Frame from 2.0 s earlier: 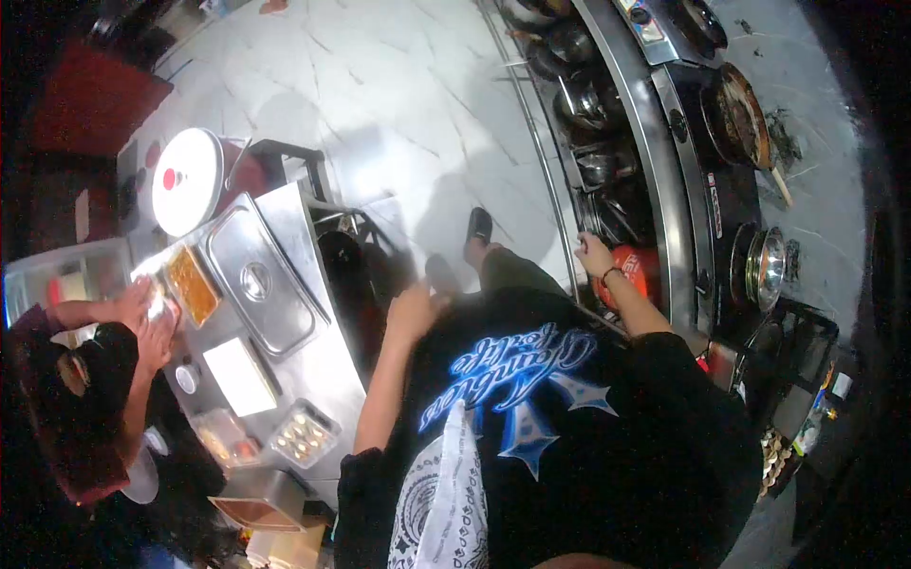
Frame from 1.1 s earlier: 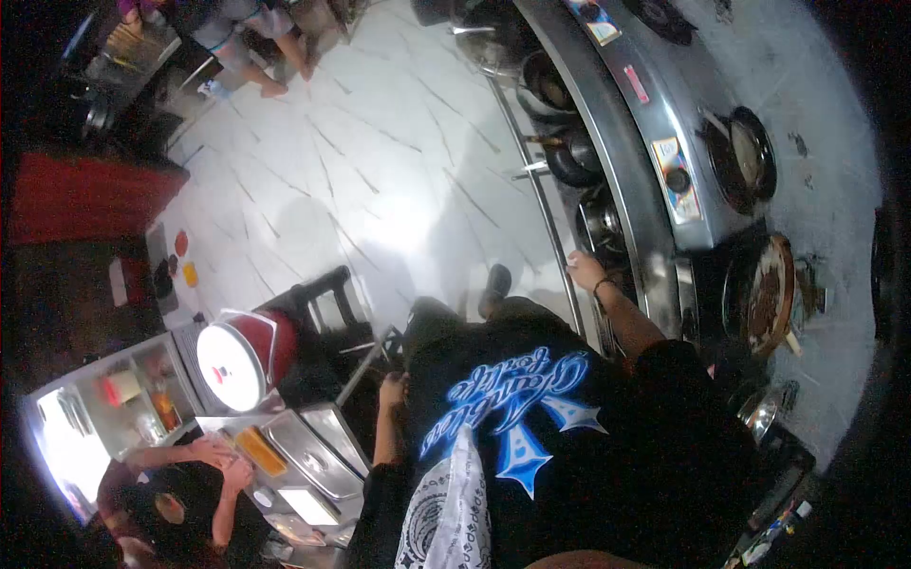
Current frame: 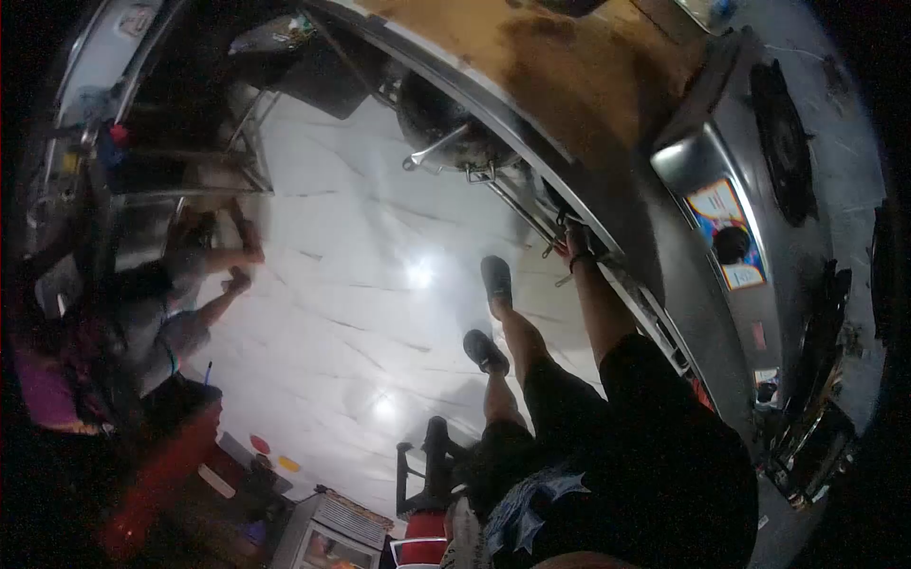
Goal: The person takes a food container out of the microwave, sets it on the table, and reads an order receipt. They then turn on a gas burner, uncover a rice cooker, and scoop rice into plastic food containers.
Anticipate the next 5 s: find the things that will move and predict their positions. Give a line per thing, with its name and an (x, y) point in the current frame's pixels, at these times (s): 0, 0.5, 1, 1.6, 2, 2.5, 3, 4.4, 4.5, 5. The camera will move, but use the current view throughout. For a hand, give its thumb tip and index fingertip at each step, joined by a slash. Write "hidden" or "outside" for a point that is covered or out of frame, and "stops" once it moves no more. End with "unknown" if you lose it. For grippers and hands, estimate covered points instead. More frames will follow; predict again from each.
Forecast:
small black frying pan: hidden hidden (496, 268) (800, 98) (814, 131) (823, 154) hidden (805, 141) stops
left hand: (465, 498)/(463, 494) (458, 501)/(457, 496) (361, 468)/(361, 463) unknown
right hand: (568, 219)/(562, 230) (581, 191)/(574, 194) (569, 359)/(555, 364) (780, 489)/(764, 483) unknown

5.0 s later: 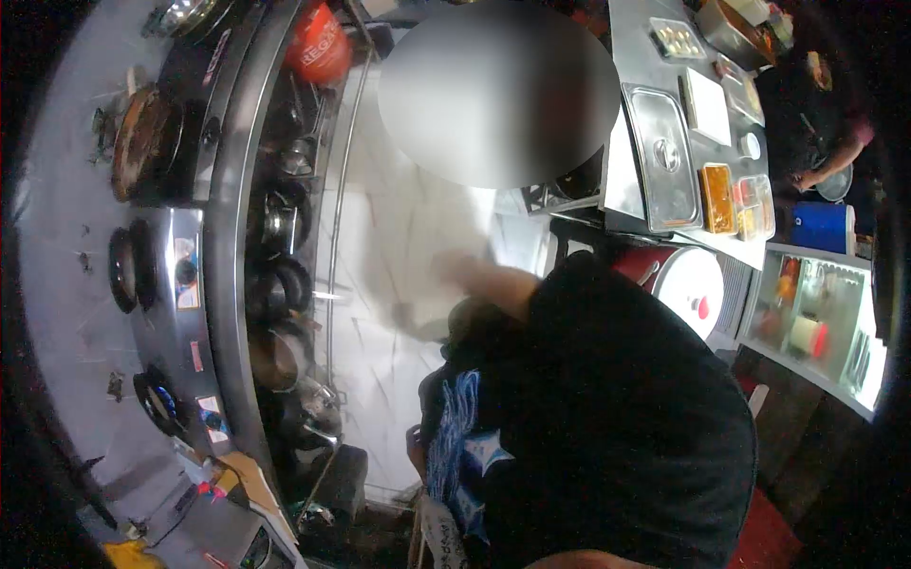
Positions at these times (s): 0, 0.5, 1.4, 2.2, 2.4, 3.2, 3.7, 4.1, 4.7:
left hand: (442, 444)/(433, 440) (443, 440)/(434, 436) (387, 460)/(385, 456) (363, 432)/(363, 428) (379, 447)/(379, 445) (425, 475)/(428, 474) (430, 481)/(436, 480) (438, 486)/(442, 487) (460, 495)/(463, 496)
right hand: (446, 274)/(444, 269) (487, 267)/(490, 263) (451, 329)/(458, 320) (454, 370)/(458, 359) (483, 375)/(486, 364) (554, 408)/(558, 402) (541, 370)/(542, 365) (563, 444)/(556, 444) (550, 390)/(550, 381)

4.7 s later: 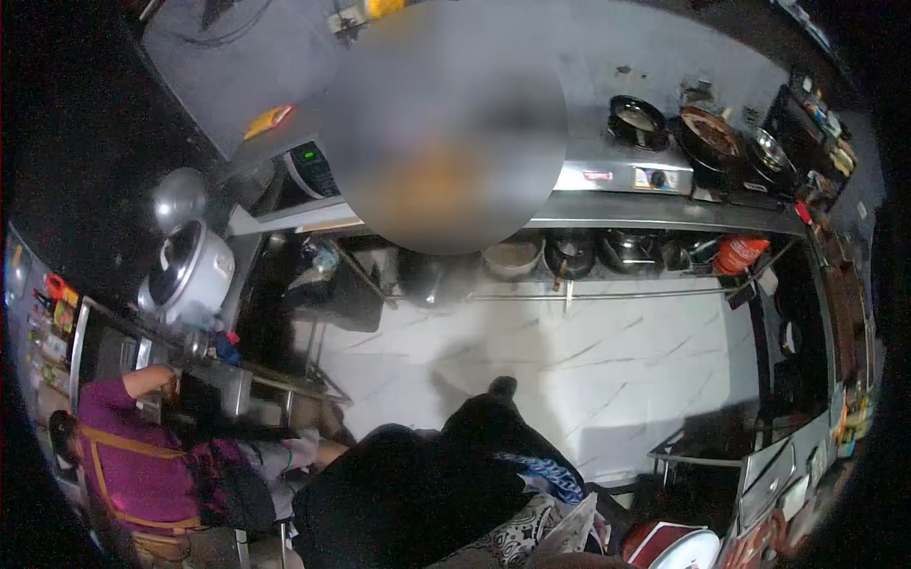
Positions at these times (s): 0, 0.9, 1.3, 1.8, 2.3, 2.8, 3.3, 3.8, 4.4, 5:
clear plastic compartment food container: (410, 135) (410, 135) (410, 135) (410, 135) (410, 135) (399, 133) (401, 109) (338, 86) (280, 169) (269, 186)
left hand: (447, 438)/(440, 442) (329, 401)/(329, 405) (348, 365)/(348, 365) (334, 339)/(338, 339) (319, 311)/(323, 314) (326, 343)/(326, 348) (324, 333)/(325, 336) (316, 252)/(317, 253) (281, 187)/(280, 183) (266, 202)/(265, 200)
right hand: (591, 496)/(595, 494) (403, 214)/(401, 219) (405, 184)/(400, 187) (423, 198)/(424, 197) (373, 153)/(378, 145) (389, 150)/(383, 135) (395, 122)/(386, 108) (318, 87)/(332, 64) (264, 158)/(261, 146) (249, 168)/(253, 168)

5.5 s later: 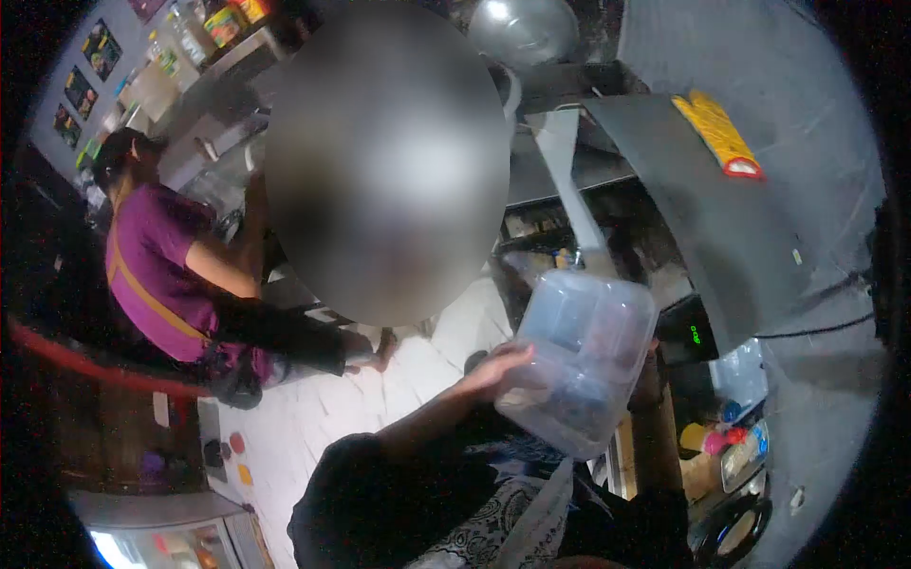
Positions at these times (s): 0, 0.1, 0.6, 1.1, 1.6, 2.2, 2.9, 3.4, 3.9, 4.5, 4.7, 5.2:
clear plastic compartment food container: (576, 361) (551, 345) (351, 332) (332, 349) (317, 366) (326, 379) (332, 347) (335, 343) (348, 330) (359, 342) (358, 330) (360, 329)
translucent printed plastic cup: hidden hidden hidden (361, 164) (313, 202) (303, 239) stops
rice cooker lid with white handle: (430, 94) (430, 94) (430, 94) (430, 94) (430, 94) (430, 94) (410, 91) (411, 69) (543, 77) (544, 97) (532, 85) (449, 36)
left hand: (532, 345)/(545, 347) (506, 333)/(518, 338) (339, 320)/(331, 310) (318, 335)/(307, 326) (300, 366)/(299, 368) (307, 378)/(312, 379) (325, 331)/(315, 328) (333, 323)/(323, 317) (342, 312)/(332, 309) (355, 330)/(342, 330) (355, 317)/(341, 319) (354, 312)/(341, 315)
right hand: (621, 341)/(620, 320) (602, 330)/(600, 316) (448, 254)/(455, 246) (373, 186)/(373, 178) (310, 189)/(314, 188) (302, 235)/(304, 233) (397, 67)/(411, 52) (435, 28)/(435, 33) (560, 49)/(576, 56) (565, 81)/(576, 84) (558, 73)/(570, 75) (462, 68)/(457, 66)

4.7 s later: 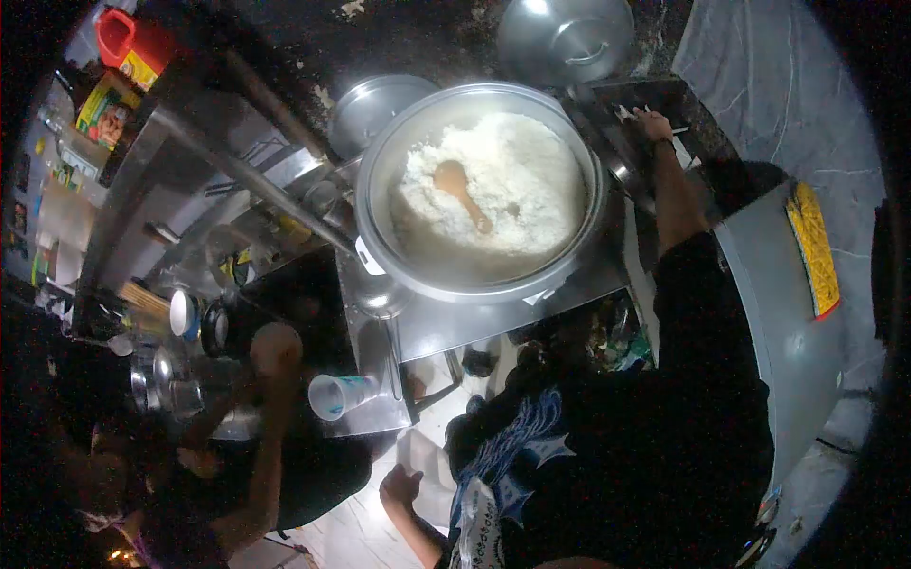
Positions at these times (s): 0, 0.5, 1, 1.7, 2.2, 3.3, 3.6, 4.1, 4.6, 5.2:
clear plastic compartment food container: (426, 472) (430, 476) (412, 477) (325, 249) (377, 202) (378, 206) (418, 224) (429, 229) (402, 242) (384, 272)
rice cooker lid with white handle: (615, 147) (594, 158) (594, 158) (594, 158) (594, 158) (594, 158) hidden hidden hidden hidden
wooden rice paddle: (460, 193) (460, 193) (461, 190) (535, 142) (542, 174) (537, 224) (544, 171) (525, 171) (410, 223) (410, 298)
left hand: (426, 474)/(408, 473) (427, 475)/(410, 475) (407, 491)/(392, 490) (319, 324)/(315, 308) (386, 258)/(361, 246) (377, 239)/(349, 231) (374, 230)/(363, 227) (402, 220)/(367, 208) (342, 276)/(374, 256) (325, 302)/(360, 274)
right hand: (632, 112)/(642, 112) (525, 128)/(516, 124) (465, 199)/(463, 195) (539, 141)/(543, 136) (540, 175)/(541, 172) (544, 234)/(545, 234) (551, 182)/(562, 178) (543, 175)/(534, 174) (477, 218)/(424, 206) (462, 296)/(404, 290)

